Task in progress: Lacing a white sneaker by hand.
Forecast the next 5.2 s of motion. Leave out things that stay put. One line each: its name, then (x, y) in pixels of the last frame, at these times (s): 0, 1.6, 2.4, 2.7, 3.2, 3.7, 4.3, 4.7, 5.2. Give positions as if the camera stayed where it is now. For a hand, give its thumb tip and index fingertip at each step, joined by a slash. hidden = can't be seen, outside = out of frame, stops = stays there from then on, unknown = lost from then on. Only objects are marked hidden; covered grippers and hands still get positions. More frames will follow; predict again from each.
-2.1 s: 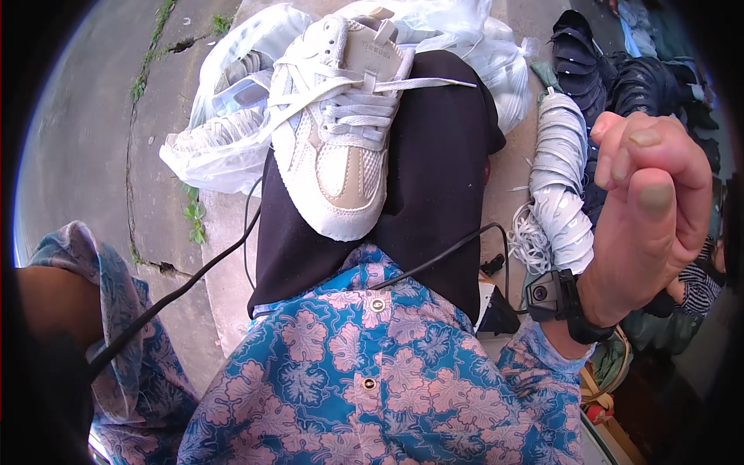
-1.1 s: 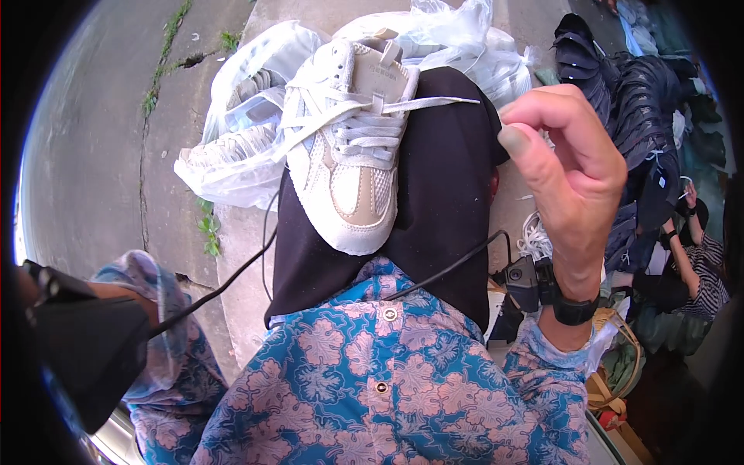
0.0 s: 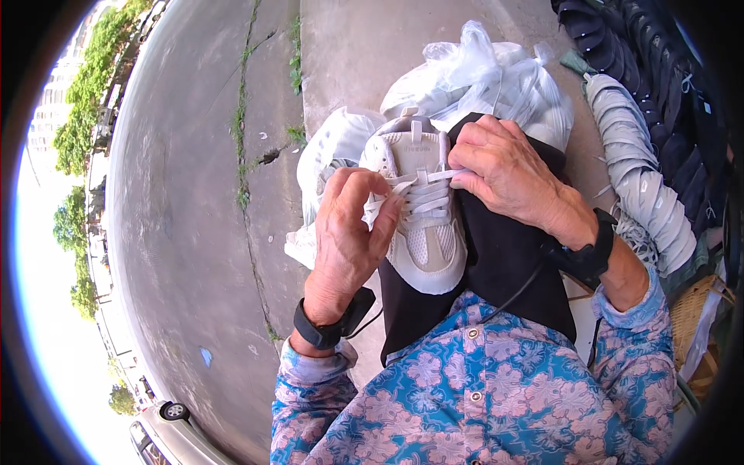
left hand: (393, 200)/(385, 189) (386, 164)/(390, 170) (393, 184)/(390, 174) (398, 176)/(394, 171) (379, 176)/(367, 174) (348, 183)/(372, 216) (315, 167)/(326, 163) (167, 234)/(172, 223) (144, 293)/(144, 282)
right hand: (460, 179)/(461, 165) (517, 156)/(523, 154) (515, 151)/(518, 137) (461, 175)/(461, 164) (496, 165)/(503, 160) (633, 170)/(633, 170) (675, 172)/(670, 167) (504, 143)/(505, 141) (472, 157)/(475, 155)

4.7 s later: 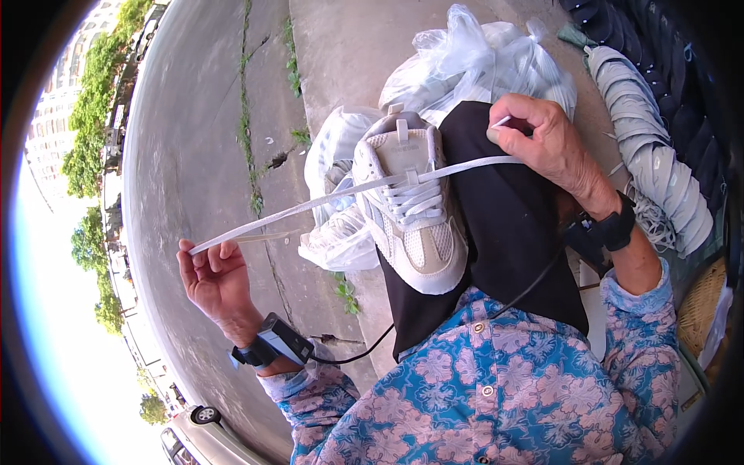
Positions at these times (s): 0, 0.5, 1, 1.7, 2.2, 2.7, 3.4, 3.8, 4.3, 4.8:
left hand: (178, 252)/(181, 242) (164, 308)/(163, 297) (185, 309)/(195, 303) (342, 186)/(362, 183) (367, 192)/(374, 198) (379, 185)/(378, 195) (365, 190)/(376, 201) (252, 196)/(264, 181) (275, 200)/(287, 168) (325, 172)/(349, 152)
right hand: (500, 131)/(501, 128) (468, 149)/(470, 146) (456, 151)/(464, 148) (457, 156)/(458, 154) (456, 156)/(458, 155) (445, 152)/(444, 146) (413, 157)/(411, 156) (482, 110)/(472, 98) (502, 97)/(508, 90) (577, 88)/(584, 86)

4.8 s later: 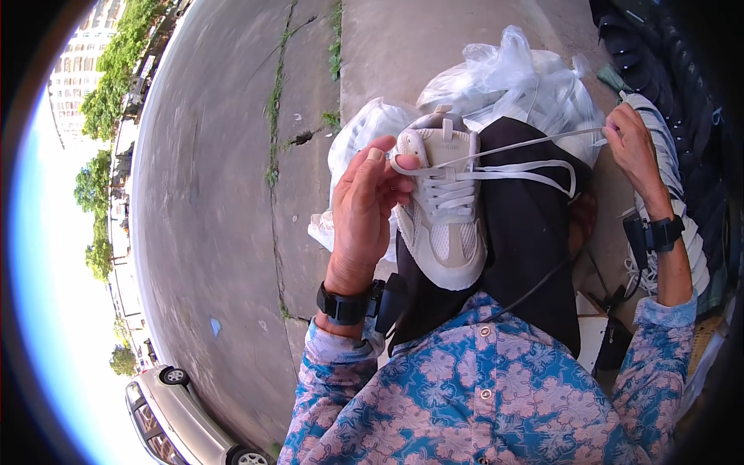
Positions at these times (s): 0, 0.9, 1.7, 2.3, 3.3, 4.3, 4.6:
white and beige sneaker: (442, 201) (428, 188) (432, 190) (446, 202) (439, 211) (440, 203) (445, 201)
flat white shoelace: (448, 174) hidden hidden (491, 160) (502, 158) (450, 174) (462, 167)
left hand: (369, 151)/(393, 138) (500, 172)/(491, 173) (490, 168)/(484, 162) (474, 175)/(474, 171) (418, 141)/(408, 137) (414, 199)/(403, 205) (451, 136)/(441, 129)
right hand: (609, 128)/(616, 128) (519, 157)/(513, 151) (506, 163)/(501, 154) (491, 121)/(490, 123) unknown

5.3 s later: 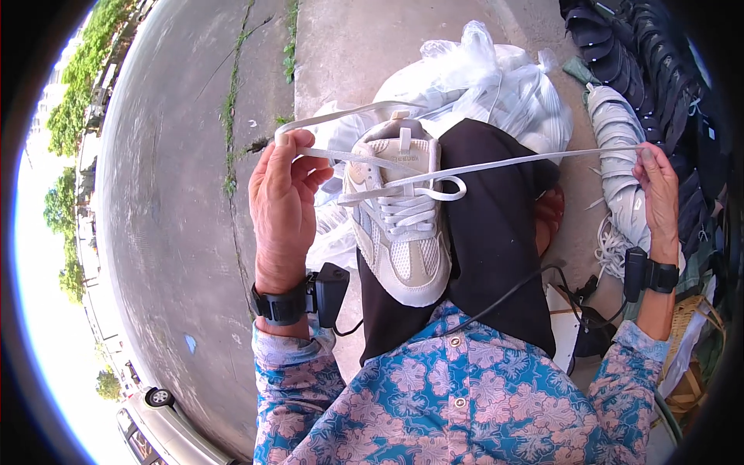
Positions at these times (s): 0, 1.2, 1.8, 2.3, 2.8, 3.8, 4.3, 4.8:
left hand: (279, 140)/(307, 137) (231, 169)/(263, 171) (355, 186)/(356, 203) (365, 182)/(364, 209) (359, 178)/(358, 206) (364, 176)/(364, 200) (360, 170)/(373, 189) (361, 171)/(372, 189)
right hand: (646, 154)/(638, 146) (454, 169)/(455, 168) (453, 166)/(455, 164) (454, 165)/(455, 164) (452, 164)/(455, 161) (448, 159)/(455, 159) (410, 150)/(397, 151) (390, 171)/(386, 170)

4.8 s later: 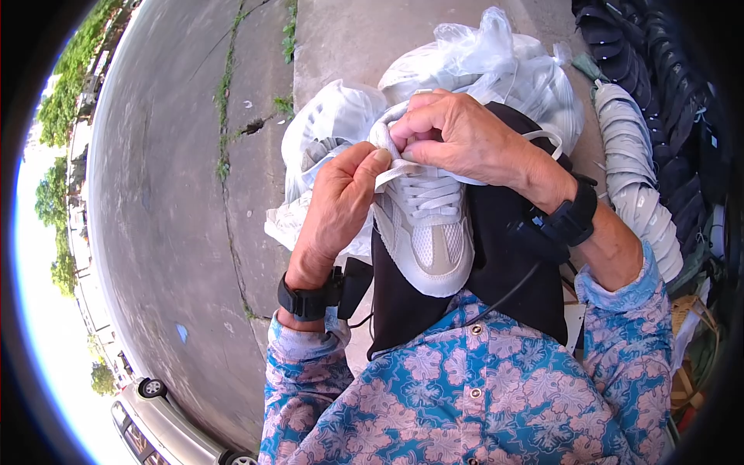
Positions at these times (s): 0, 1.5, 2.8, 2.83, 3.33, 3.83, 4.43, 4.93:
flat white shoelace: (423, 172) (419, 166) (457, 155) (458, 154) (438, 170) (426, 146) (439, 154) (424, 153)
left hand: (382, 150)/(392, 170) (335, 147)/(340, 114) (455, 185)/(452, 178) (454, 182)/(451, 174) (424, 178)/(426, 180) (446, 179)/(450, 166) (401, 139)/(396, 134) (385, 145)/(380, 135)
right hand: (415, 151)/(409, 150) (468, 172)/(481, 164) (504, 137)/(509, 135) (498, 141)/(502, 140) (452, 154)/(454, 150) (450, 136)/(454, 136) (504, 135)/(503, 136) (462, 135)/(449, 124)

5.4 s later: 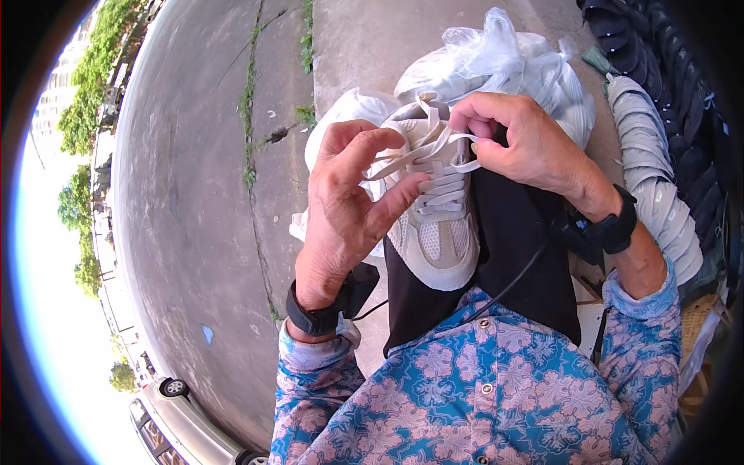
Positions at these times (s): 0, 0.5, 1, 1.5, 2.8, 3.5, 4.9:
left hand: (419, 174)/(397, 143) (401, 160)/(384, 154) (391, 155)/(376, 149) (393, 168)/(387, 154) (313, 147)/(339, 147) (307, 158)/(331, 160) (303, 167)/(324, 173)
right hand: (480, 139)/(466, 129) (486, 138)/(471, 135) (462, 126)/(454, 122) (474, 150)/(475, 138) (674, 151)/(668, 153) (589, 149)/(575, 152) (676, 124)/(665, 105)

